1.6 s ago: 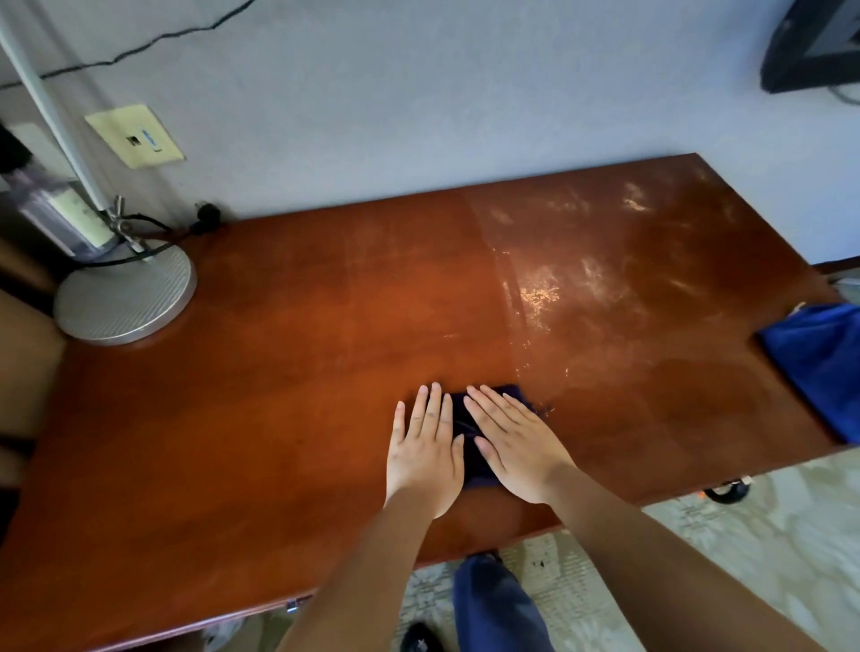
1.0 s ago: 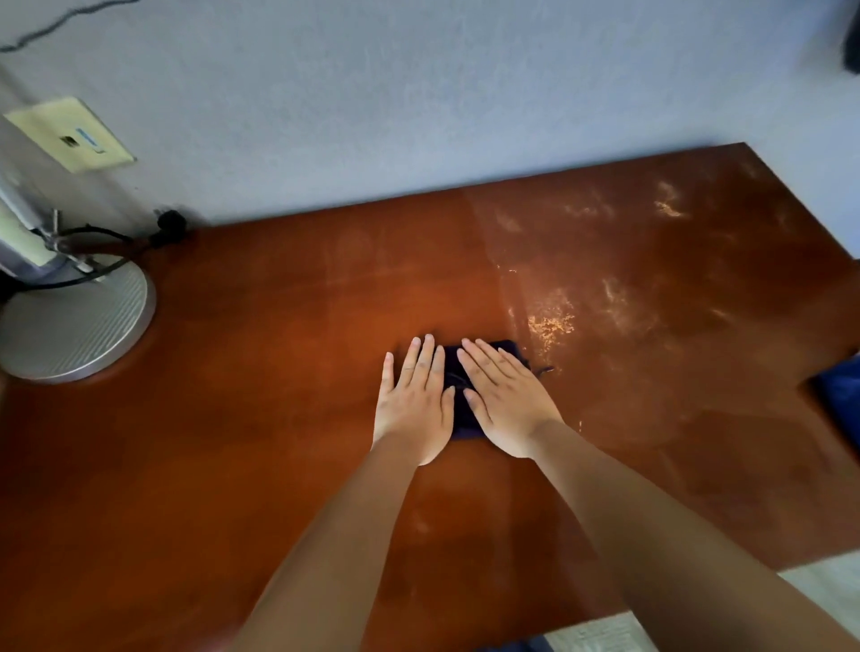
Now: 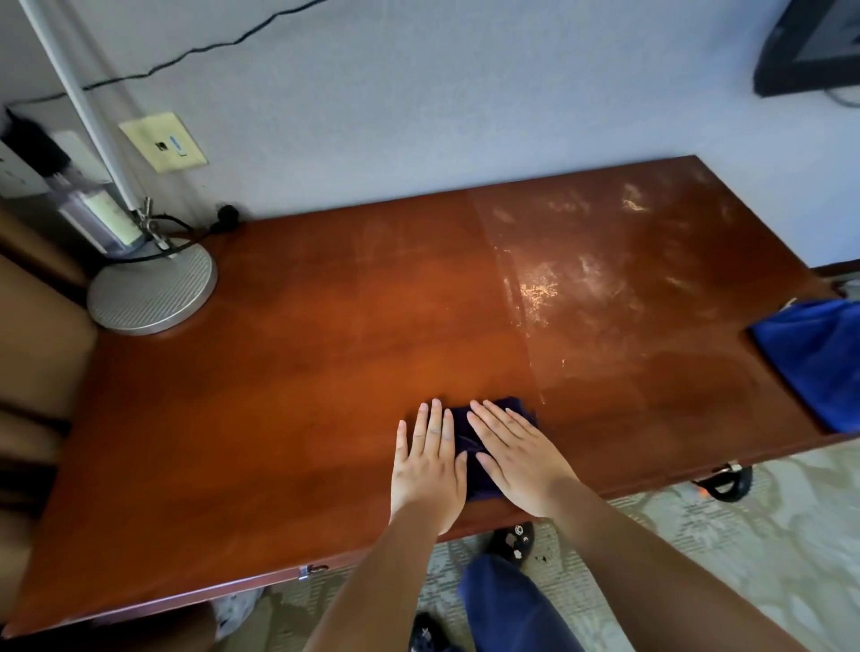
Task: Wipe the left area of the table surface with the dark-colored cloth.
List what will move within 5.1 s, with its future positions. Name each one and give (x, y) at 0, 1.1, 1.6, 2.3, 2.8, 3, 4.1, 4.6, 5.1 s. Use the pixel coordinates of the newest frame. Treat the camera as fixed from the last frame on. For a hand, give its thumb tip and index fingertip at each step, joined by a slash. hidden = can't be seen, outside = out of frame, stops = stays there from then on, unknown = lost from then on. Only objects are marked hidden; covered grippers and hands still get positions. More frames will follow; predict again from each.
small folded dark navy cloth: (481, 449) (533, 338) (561, 385) (539, 320) (541, 327) (547, 344) (534, 308) (541, 314) (529, 289)
left hand: (459, 452)/(439, 422) (525, 332)/(502, 304) (557, 379)/(529, 344) (534, 314)/(510, 288) (531, 323)/(511, 293) (538, 339)/(518, 307) (526, 304)/(506, 275) (505, 296)/(503, 288) (496, 262)/(500, 256)
right hand: (479, 441)/(479, 420) (534, 330)/(520, 312) (563, 376)/(551, 363) (539, 311)/(526, 299) (543, 317)/(533, 311) (549, 333)/(541, 326) (536, 299)/(531, 305) (543, 282)/(536, 266) (545, 282)/(546, 267)

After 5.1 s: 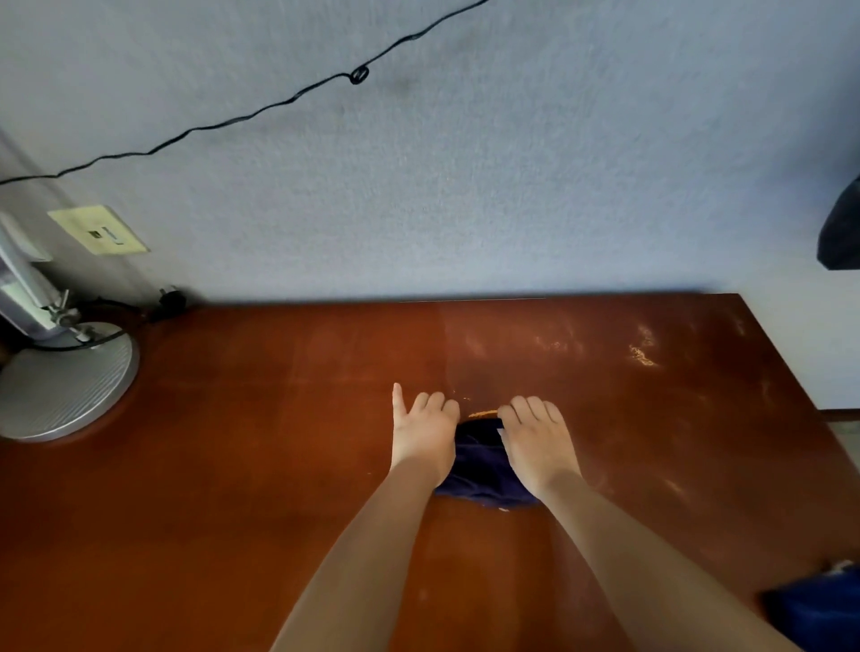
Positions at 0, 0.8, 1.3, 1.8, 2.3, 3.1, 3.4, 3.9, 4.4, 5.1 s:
small folded dark navy cloth: (481, 461) (478, 457) (477, 483) (470, 373) (474, 395) (468, 330) (469, 332) (456, 355) (452, 321) (483, 341)
left hand: (443, 422)/(452, 412) (451, 458)/(455, 418) (463, 485)/(455, 435) (459, 368)/(451, 338) (464, 394)/(453, 360) (458, 326)/(448, 299) (461, 327)/(450, 301) (447, 351)/(436, 323) (443, 314)/(433, 289) (474, 338)/(463, 309)
right hand: (508, 450)/(510, 433) (497, 461)/(485, 416) (486, 478)/(491, 466) (474, 367)/(472, 337) (483, 394)/(478, 360) (477, 324)/(471, 297) (480, 326)/(475, 300) (469, 348)/(460, 323) (463, 312)/(457, 289) (494, 335)/(486, 308)

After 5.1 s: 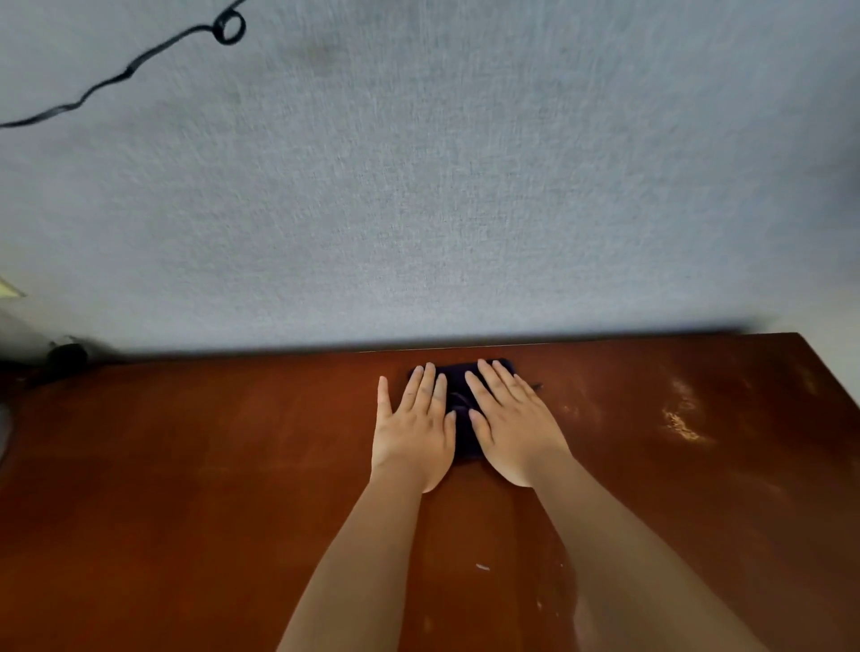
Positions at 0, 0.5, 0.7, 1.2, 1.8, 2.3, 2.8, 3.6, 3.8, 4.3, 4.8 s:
small folded dark navy cloth: (464, 410) (480, 394) (481, 444) (481, 546) (481, 536) (484, 556) (484, 435) (537, 431) (542, 449) (551, 381) (571, 508)
left hand: (452, 405)/(439, 364) (468, 388)/(458, 350) (468, 442)/(457, 396) (465, 592)/(473, 521) (446, 575)/(457, 543) (465, 555)/(454, 493) (475, 439)/(460, 391) (530, 431)/(518, 384) (535, 450)/(523, 401) (542, 377)/(533, 338) (567, 508)/(554, 449)
right hand: (477, 407)/(468, 362) (489, 388)/(489, 349) (490, 440)/(491, 395) (502, 545)/(491, 488) (518, 563)/(505, 542) (492, 560)/(492, 488) (502, 437)/(489, 384) (548, 426)/(551, 383) (563, 453)/(554, 399) (562, 372)/(562, 336) (596, 513)/(586, 447)

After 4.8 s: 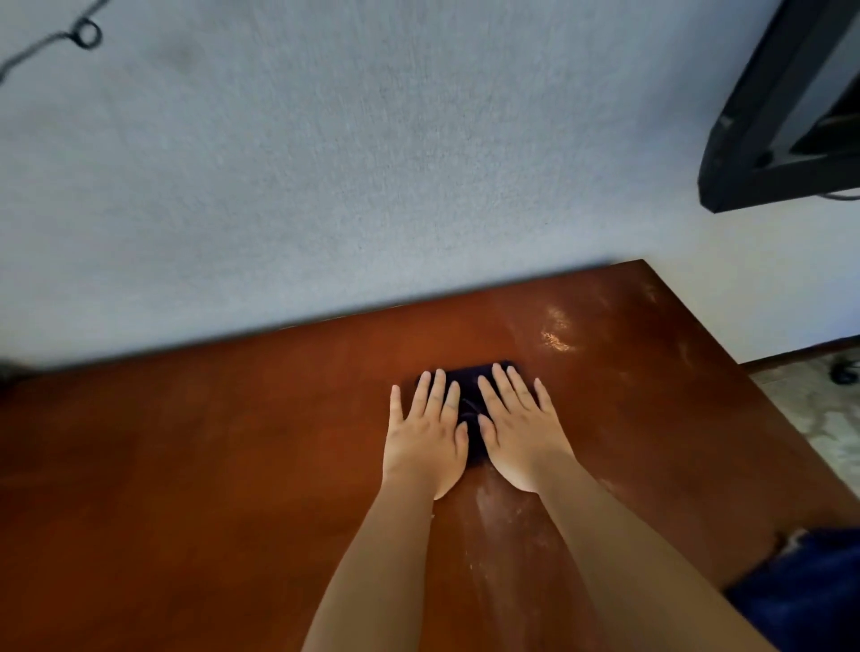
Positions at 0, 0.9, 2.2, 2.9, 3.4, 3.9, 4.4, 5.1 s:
small folded dark navy cloth: (470, 414) (462, 321) (470, 319) (487, 359) (489, 314) (520, 331) (534, 336) (545, 318)
left hand: (466, 414)/(454, 373) (455, 318)/(446, 288) (463, 316)/(453, 288) (479, 356)/(468, 322) (481, 312)/(467, 284) (514, 328)/(501, 297) (528, 332)/(517, 301) (538, 313)/(527, 284)
right hand: (482, 407)/(480, 367) (469, 312)/(468, 284) (479, 309)/(478, 281) (496, 351)/(494, 317) (495, 303)/(491, 276) (531, 321)/(528, 291) (545, 326)/(543, 297) (556, 307)/(556, 280)

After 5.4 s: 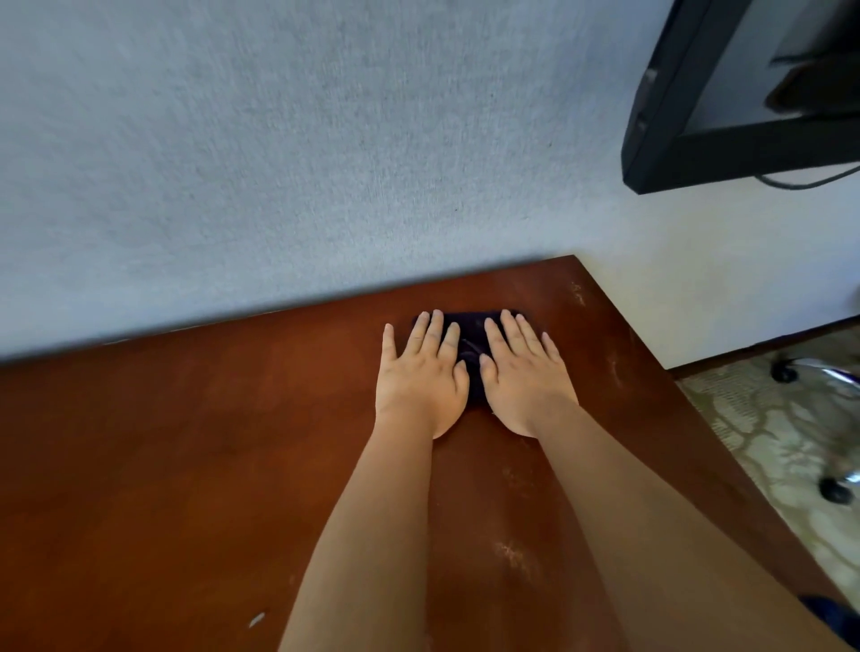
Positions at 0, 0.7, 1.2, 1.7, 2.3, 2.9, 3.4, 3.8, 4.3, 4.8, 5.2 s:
small folded dark navy cloth: (472, 360) (480, 298) (504, 346) (509, 355) (518, 293) (546, 343) (543, 289) (555, 328) (554, 332) (547, 294) (554, 364)
left hand: (461, 354)/(452, 313) (471, 294)/(461, 261) (495, 344)/(483, 305) (502, 354)/(490, 312) (511, 289)/(500, 257) (540, 338)/(529, 299) (537, 283)/(527, 253) (548, 323)/(538, 288) (548, 326)/(540, 290) (539, 291)/(532, 259) (547, 358)/(540, 318)
right hand: (484, 348)/(489, 310) (490, 287)/(489, 257) (518, 338)/(520, 300) (520, 343)/(519, 304) (533, 282)/(531, 253) (559, 333)/(560, 297) (556, 279)/(555, 249) (571, 319)/(575, 286) (567, 321)/(570, 287) (561, 288)/(562, 257) (571, 357)/(576, 319)

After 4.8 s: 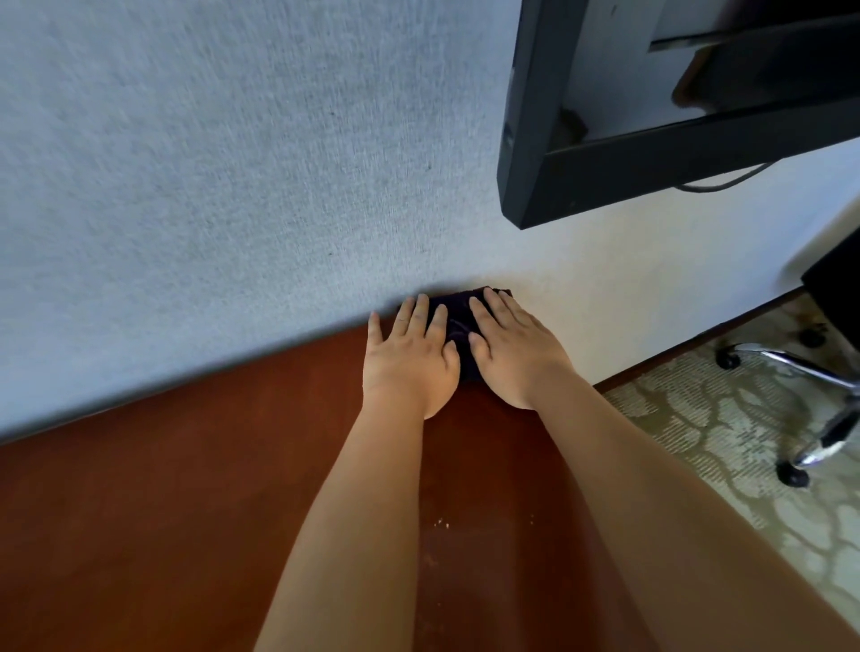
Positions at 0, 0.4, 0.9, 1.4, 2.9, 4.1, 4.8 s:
small folded dark navy cloth: (460, 336) (468, 431) (466, 397) (460, 334) (463, 364) (511, 467) (453, 508)
left hand: (447, 336)/(439, 297) (456, 428)/(447, 374) (454, 395)/(448, 347) (449, 332)/(442, 294) (453, 362)/(447, 320) (499, 462)/(498, 402) (435, 507)/(439, 438)
right hand: (473, 329)/(473, 290) (486, 422)/(490, 369) (477, 386)/(481, 339) (474, 325)/(475, 288) (477, 356)/(480, 315) (526, 462)/(536, 403) (469, 505)/(485, 437)

